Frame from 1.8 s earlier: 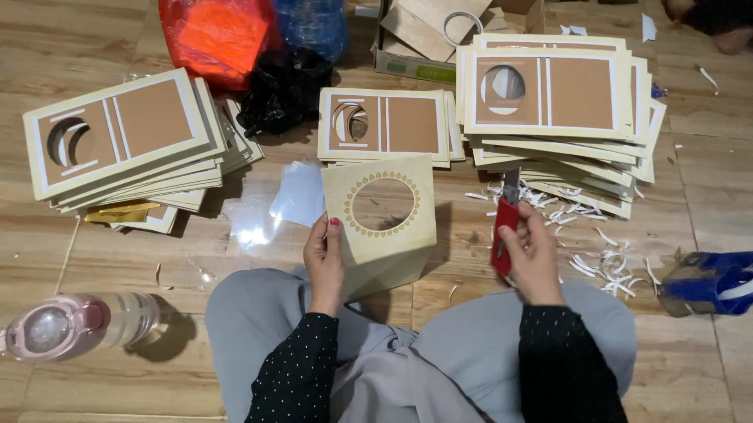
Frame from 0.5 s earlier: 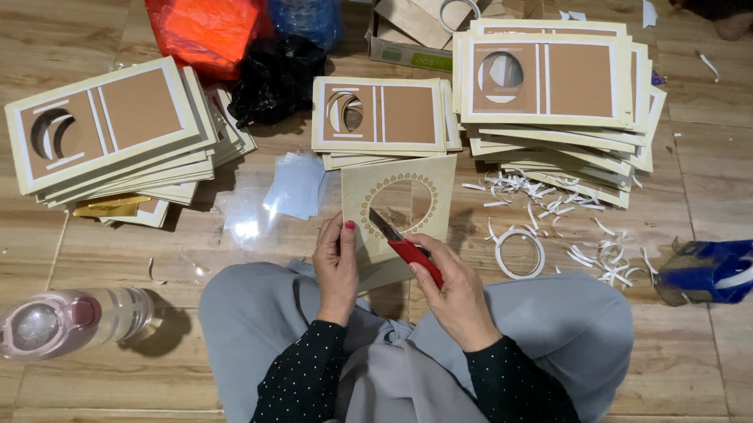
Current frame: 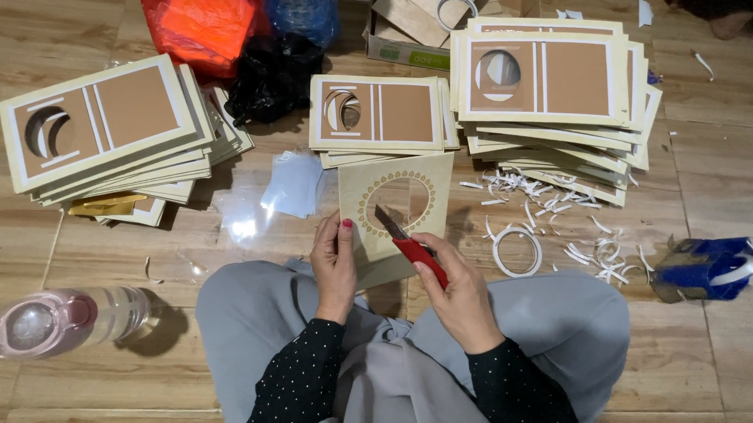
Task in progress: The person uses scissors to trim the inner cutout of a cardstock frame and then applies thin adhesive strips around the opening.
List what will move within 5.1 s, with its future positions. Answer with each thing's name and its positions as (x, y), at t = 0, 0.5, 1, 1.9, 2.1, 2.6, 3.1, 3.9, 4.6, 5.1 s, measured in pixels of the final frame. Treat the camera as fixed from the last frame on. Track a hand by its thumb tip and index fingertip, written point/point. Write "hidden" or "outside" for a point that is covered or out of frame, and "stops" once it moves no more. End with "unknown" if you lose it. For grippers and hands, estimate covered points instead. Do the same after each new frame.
red utility knife: (413, 249) (412, 249) (411, 248) (415, 252) (413, 251) (411, 252) (429, 246) (439, 248) (405, 263) (473, 236)
cream and brown cardstock frame with oval cutout: (394, 219) (396, 220) (395, 219) (393, 219) (392, 219) (395, 219) (394, 220) (394, 221) (422, 236) (414, 236)
left hand: (343, 222)/(351, 205) (344, 221)/(350, 204) (344, 221)/(352, 204) (341, 222)/(350, 205) (341, 221)/(348, 204) (343, 222)/(351, 205) (341, 221)/(350, 204) (343, 223)/(351, 207) (370, 227)/(380, 214) (360, 223)/(371, 211)
right hand: (419, 263)/(414, 236) (417, 263)/(411, 236) (417, 263)/(412, 237) (420, 266)/(414, 239) (418, 262)/(411, 236) (415, 264)/(408, 239) (436, 261)/(428, 235) (444, 263)/(439, 237) (414, 261)/(413, 249) (467, 245)/(473, 230)

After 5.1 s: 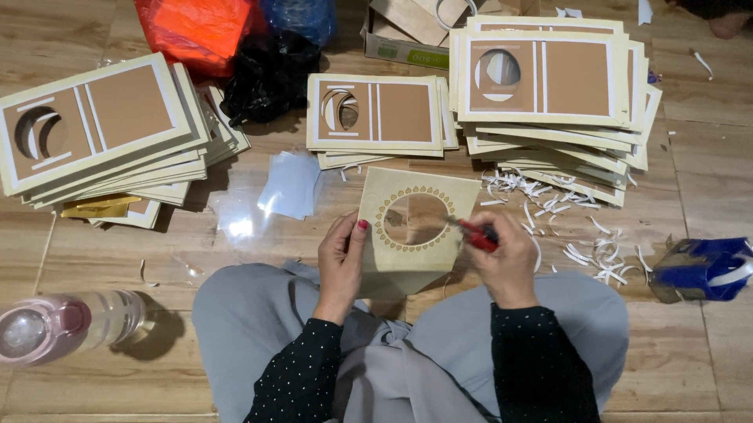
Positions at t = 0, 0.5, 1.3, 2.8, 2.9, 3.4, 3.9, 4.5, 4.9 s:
red utility knife: (473, 233) (508, 213) (520, 231) (520, 231) (520, 231) (520, 231) (520, 231) (520, 231) (518, 212)
cream and brown cardstock frame with oval cutout: (414, 233) (400, 225) (404, 227) (573, 61) stops
cream and brown cardstock frame with oval cutout: (374, 112) (374, 112) (374, 112) (378, 103) (378, 103) (385, 110) (403, 224) stops
left hand: (362, 220)/(373, 208) (349, 216)/(359, 204) (309, 212)/(361, 203) (337, 147)/(343, 126) (339, 145)/(342, 127) (346, 170)/(343, 142) (377, 282)/(373, 257) (332, 228)/(317, 195) (355, 258)/(345, 209)
right hand: (468, 241)/(474, 227) (499, 218)/(513, 222) (453, 251)/(425, 236) (540, 152)/(529, 142) (532, 150)/(521, 143) (523, 160)/(514, 153) (482, 206)/(479, 198) (453, 244)/(452, 221) (516, 212)/(531, 207)

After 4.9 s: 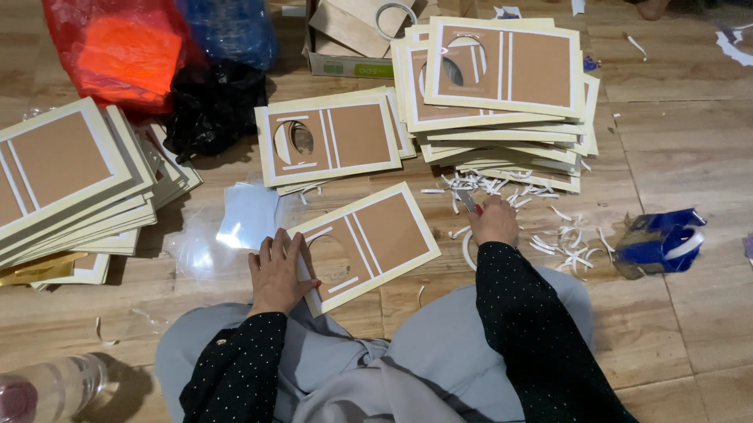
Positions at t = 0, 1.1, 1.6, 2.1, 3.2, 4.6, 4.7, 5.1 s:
red utility knife: (476, 211) (381, 277) (396, 264) (399, 266) (399, 265) (369, 262) (369, 262) (383, 259)
left hand: (315, 284)/(298, 235) (324, 279)/(310, 228) (327, 277)/(313, 226) (328, 276)/(315, 227) (328, 284)/(309, 233) stops
right hand: (471, 214)/(485, 207) (354, 243)/(348, 227) (339, 249)/(334, 236) (340, 250)/(327, 238) (338, 255)/(328, 240) (330, 253)/(316, 235) (331, 250)/(317, 235) (344, 249)/(330, 231)

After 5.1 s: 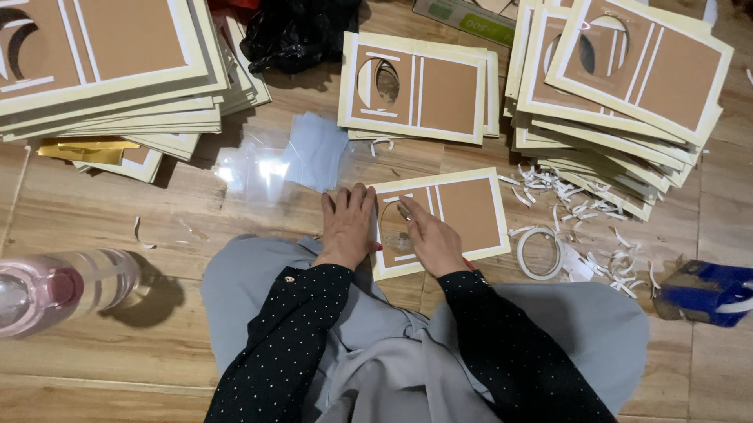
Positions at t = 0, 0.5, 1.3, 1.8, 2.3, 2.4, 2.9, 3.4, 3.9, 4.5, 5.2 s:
red utility knife: (435, 239) (421, 240) (529, 246) (473, 277) (473, 275) (472, 276) (465, 276) (528, 238) (540, 242) (559, 248) (559, 248)
cream and brown cardstock frame with oval cutout: (438, 222) (438, 222) (438, 222) (438, 222) (438, 222) (438, 222) (438, 222) (438, 222) (438, 222) (442, 205) (448, 213)
left hand: (377, 248)/(372, 192) (379, 248)/(372, 192) (379, 244)/(372, 189) (381, 263)/(377, 190) (380, 262)/(377, 187) (381, 262)/(377, 188) (380, 262)/(377, 187) (384, 244)/(400, 201) (394, 226)/(397, 225) (389, 184)/(387, 161) (295, 163)/(282, 166)
right hand: (415, 222)/(401, 198) (400, 220)/(386, 201) (568, 222)/(562, 210) (416, 264)/(405, 246) (416, 259)/(403, 242) (416, 260)/(403, 243) (423, 252)/(408, 239) (571, 219)/(552, 211) (549, 214)/(586, 219) (480, 189)/(482, 192) (566, 194)/(578, 193)

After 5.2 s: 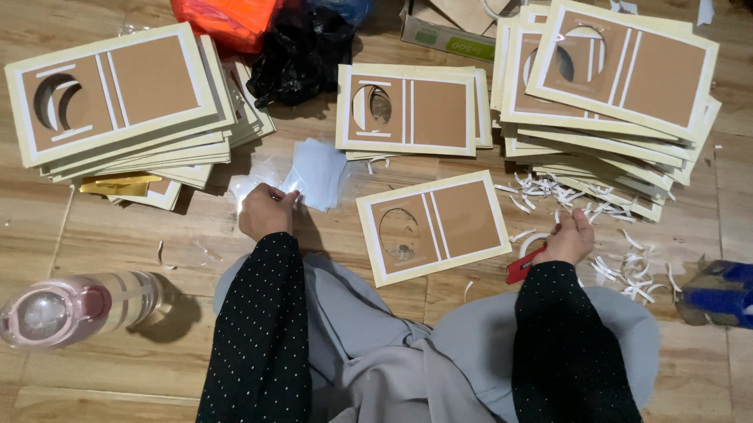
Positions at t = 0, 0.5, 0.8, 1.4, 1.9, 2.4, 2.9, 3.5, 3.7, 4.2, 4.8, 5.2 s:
clear plastic sheet: (261, 188) (399, 240) (412, 253) (412, 260) (404, 259) stops
left hand: (295, 198)/(282, 202) (394, 236)/(390, 233) (400, 248)/(391, 230) (398, 259)/(392, 259) (371, 256)/(369, 250) (369, 262)/(370, 253) stops
right hand: (564, 212)/(577, 211) (418, 249)/(415, 227) (428, 251)/(424, 249) (429, 260)/(428, 256) (424, 251)/(422, 250) (425, 246)/(422, 245) stops

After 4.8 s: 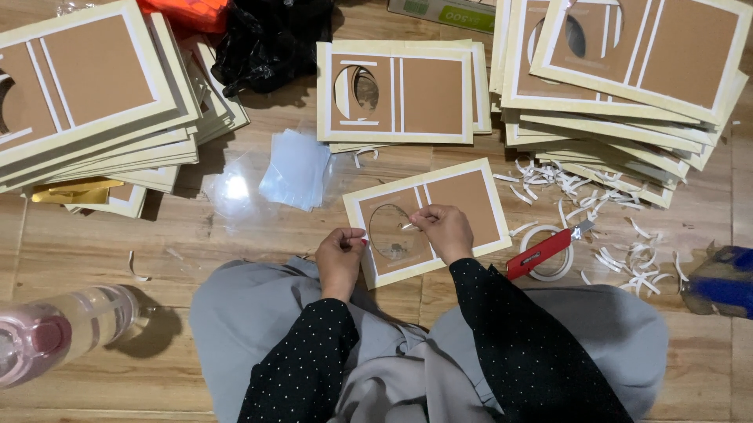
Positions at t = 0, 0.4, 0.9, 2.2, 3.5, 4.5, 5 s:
clear plastic sheet: (395, 235) (395, 235) (396, 235) (394, 235) (395, 247) stops
left hand: (359, 244)/(362, 234) (358, 244)/(362, 235) (359, 244)/(361, 235) (356, 244)/(359, 236) (370, 278)/(373, 240) (371, 297)/(369, 269) (377, 286)/(357, 256)
right hand: (416, 222)/(415, 220) (415, 223)/(414, 219) (415, 222)/(416, 220) (416, 223)/(418, 219) (425, 270)/(414, 242) (440, 281)/(424, 271) (469, 250)/(476, 232)

